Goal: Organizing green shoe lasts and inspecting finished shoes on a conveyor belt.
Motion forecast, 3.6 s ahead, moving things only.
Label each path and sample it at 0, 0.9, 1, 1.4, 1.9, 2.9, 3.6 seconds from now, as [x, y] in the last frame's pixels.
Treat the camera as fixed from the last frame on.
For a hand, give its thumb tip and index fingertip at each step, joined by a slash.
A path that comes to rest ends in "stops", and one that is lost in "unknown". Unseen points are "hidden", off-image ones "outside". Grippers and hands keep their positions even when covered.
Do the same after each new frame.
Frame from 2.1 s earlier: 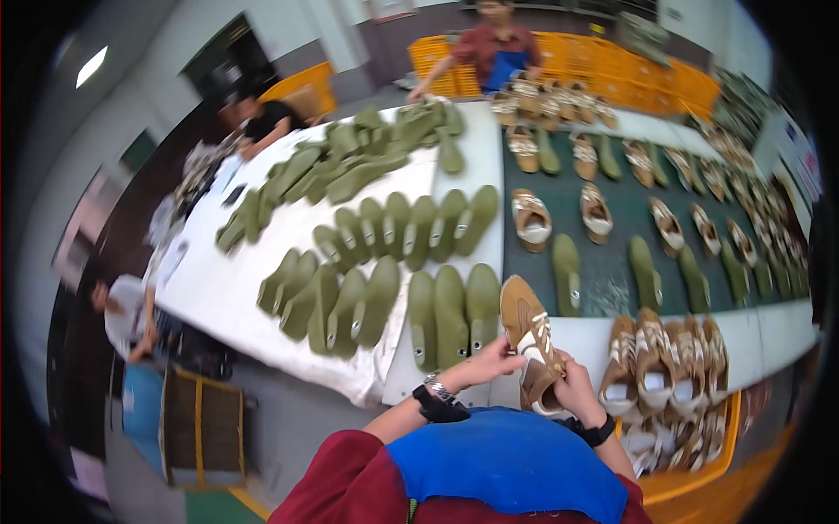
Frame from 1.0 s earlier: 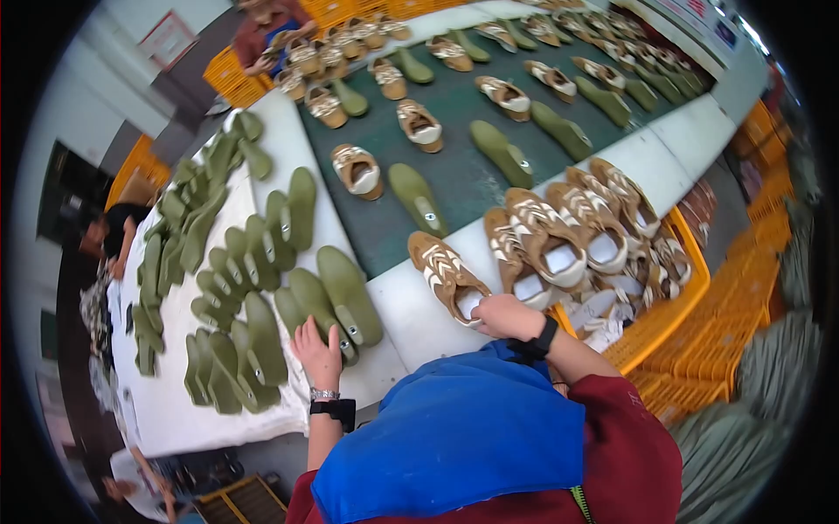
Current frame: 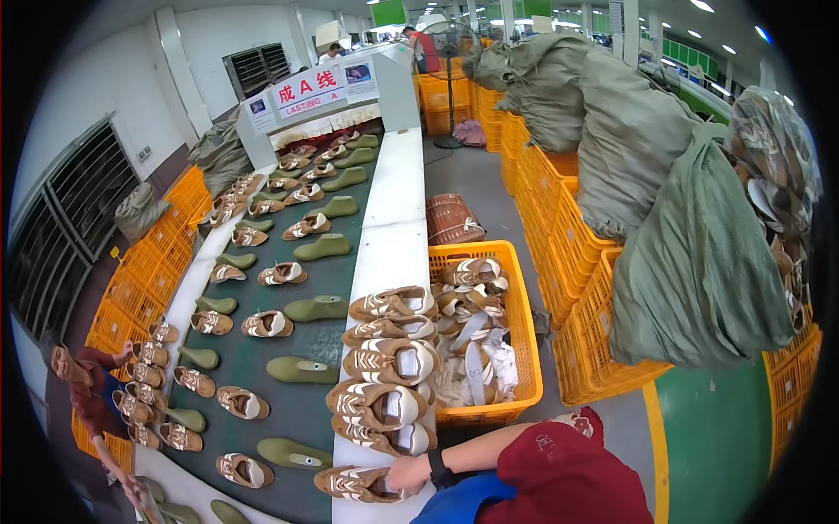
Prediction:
right hand: [416, 488]/[405, 489] [419, 490]/[410, 489] [422, 484]/[414, 480] [423, 482]/[408, 477] outside outside outside

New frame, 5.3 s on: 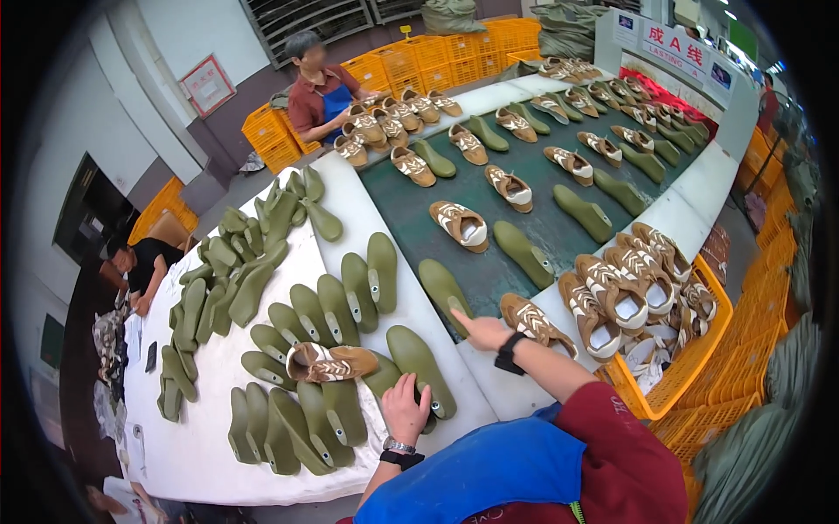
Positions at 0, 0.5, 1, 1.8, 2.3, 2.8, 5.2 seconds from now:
brown sneaker with white stripes: [537, 325] [534, 331] [537, 333] [456, 210] [410, 233] [411, 252] [409, 249]
right hand: [474, 336]/[455, 310] [551, 365]/[552, 346] [557, 377]/[559, 366] [491, 179]/[490, 189] [421, 215]/[426, 226] [421, 267]/[424, 265] [426, 268]/[425, 263]

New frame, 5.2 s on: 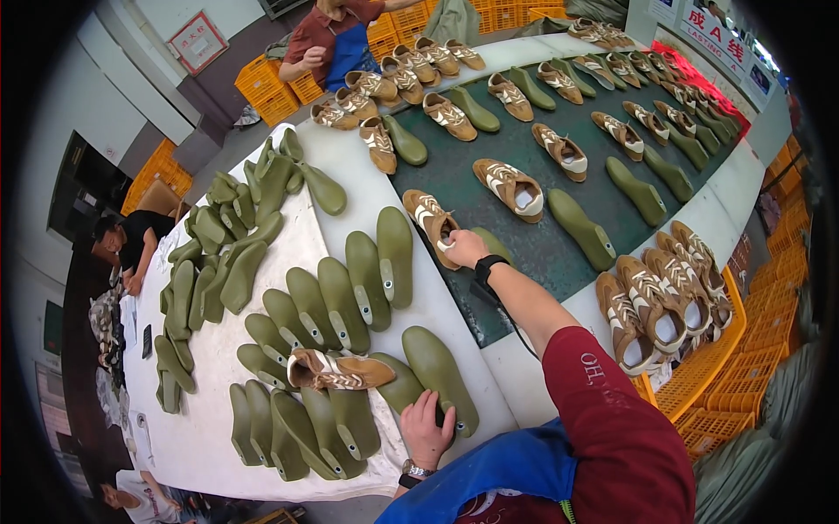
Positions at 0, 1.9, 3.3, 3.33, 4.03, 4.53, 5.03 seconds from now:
green shoe last: hidden hidden [175, 375] [175, 375] [194, 419] [270, 436] [268, 430]
green shoe last: hidden hidden [172, 373] [172, 373] [207, 435] [276, 433] [270, 427]
left hand: [451, 409]/[435, 395] outside [186, 394]/[176, 376] [187, 393]/[177, 375] [187, 429]/[200, 425] [265, 456]/[268, 428] [252, 445]/[241, 420]
right hand: [450, 248]/[448, 242] [441, 497]/[427, 478] [184, 386]/[189, 371] [187, 384]/[190, 365] [227, 439]/[225, 442] [293, 448]/[312, 432] [294, 449]/[294, 436]

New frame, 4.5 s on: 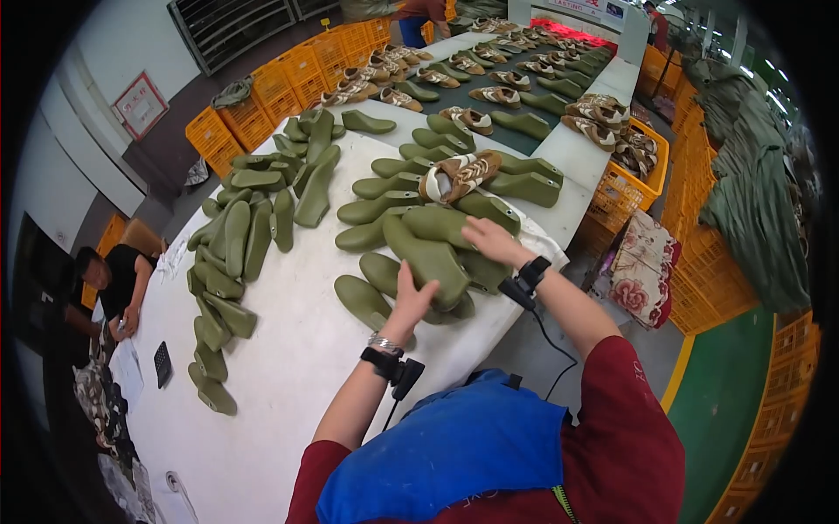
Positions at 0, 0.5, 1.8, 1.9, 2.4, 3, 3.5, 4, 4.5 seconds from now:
green shoe last: [426, 259] [409, 280] [409, 280] [409, 280] [409, 280] [409, 280] [409, 280] [409, 280] hidden
green shoe last: [443, 225] [427, 240] [436, 247] [436, 247] [436, 247] [436, 247] [436, 247] [436, 247] hidden
bunch of green shoe lasts: [219, 327] [219, 327] [237, 325] [252, 337] [343, 387] [351, 381] [335, 367] [337, 351] [413, 251]
left hand: [430, 282]/[415, 263] [392, 320]/[372, 291] [234, 352]/[228, 352] [249, 359]/[240, 356] [315, 395]/[313, 386] [319, 418]/[321, 408] [308, 370]/[297, 370] [318, 365]/[323, 357] [418, 261]/[382, 243]
right hand: [462, 235]/[465, 226] [450, 270]/[449, 246] [234, 331]/[244, 303] [253, 338]/[261, 314] [359, 395]/[360, 355] [373, 368]/[368, 375] [341, 349]/[337, 360] [347, 333]/[341, 344] [430, 214]/[436, 196]

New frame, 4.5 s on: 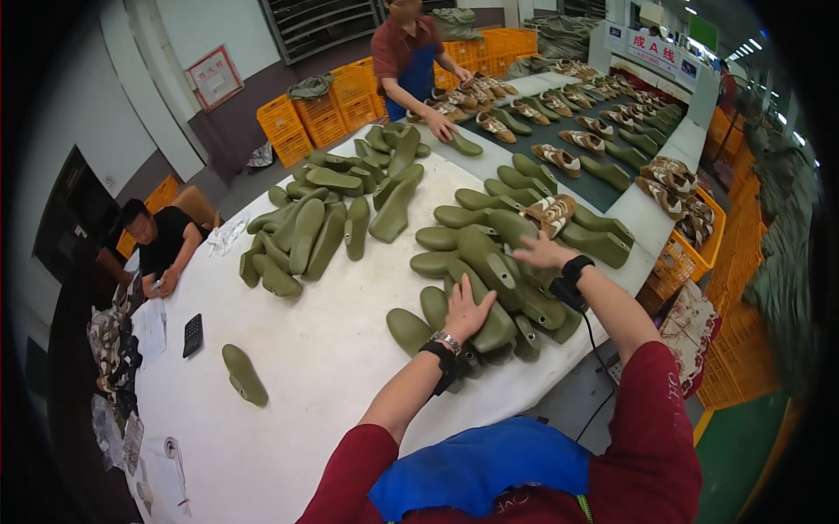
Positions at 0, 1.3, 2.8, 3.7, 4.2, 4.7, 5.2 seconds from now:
bunch of green shoe lasts: [488, 286] [471, 282] stops
green shoe last: [244, 375] [249, 372] [303, 393] [608, 370] [608, 365] [679, 356] [686, 321]
green shoe last: [305, 233] [305, 233] [305, 233] [307, 234] [310, 248] [581, 293] [613, 256]
left hand: [493, 297]/[460, 272] [254, 377]/[238, 371] [304, 405]/[288, 394] [306, 270]/[286, 248] [284, 272]/[296, 271] [558, 307]/[591, 311] [603, 260]/[625, 270]
right hand: [515, 254]/[520, 236] [380, 318]/[376, 307] [433, 422]/[425, 405] [642, 369]/[598, 376] [631, 361]/[593, 357] [694, 357]/[672, 357] [698, 321]/[680, 323]

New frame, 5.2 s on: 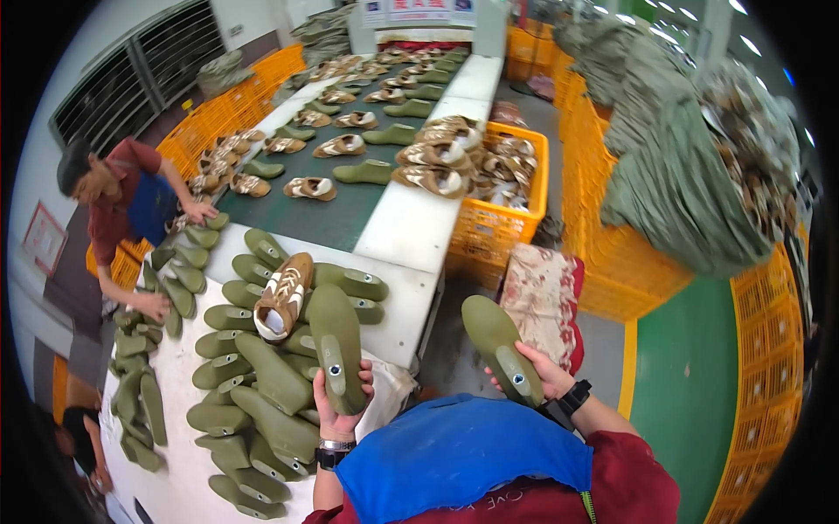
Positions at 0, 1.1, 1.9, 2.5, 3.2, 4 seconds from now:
green shoe last: [502, 348] [386, 233] [388, 222] [329, 202] [316, 209] [316, 209]
green shoe last: [337, 347] [361, 246] [373, 227] stops
left hand: [317, 368]/[359, 357] [362, 264]/[378, 252] [376, 274]/[349, 268] [372, 294]/[340, 291] [371, 298]/[339, 289] [292, 331]/[282, 333]
right hand: [517, 346]/[491, 358] [427, 228]/[426, 239] [414, 233]/[390, 219] [333, 193]/[326, 188] [371, 223]/[364, 220] [426, 190]/[417, 182]

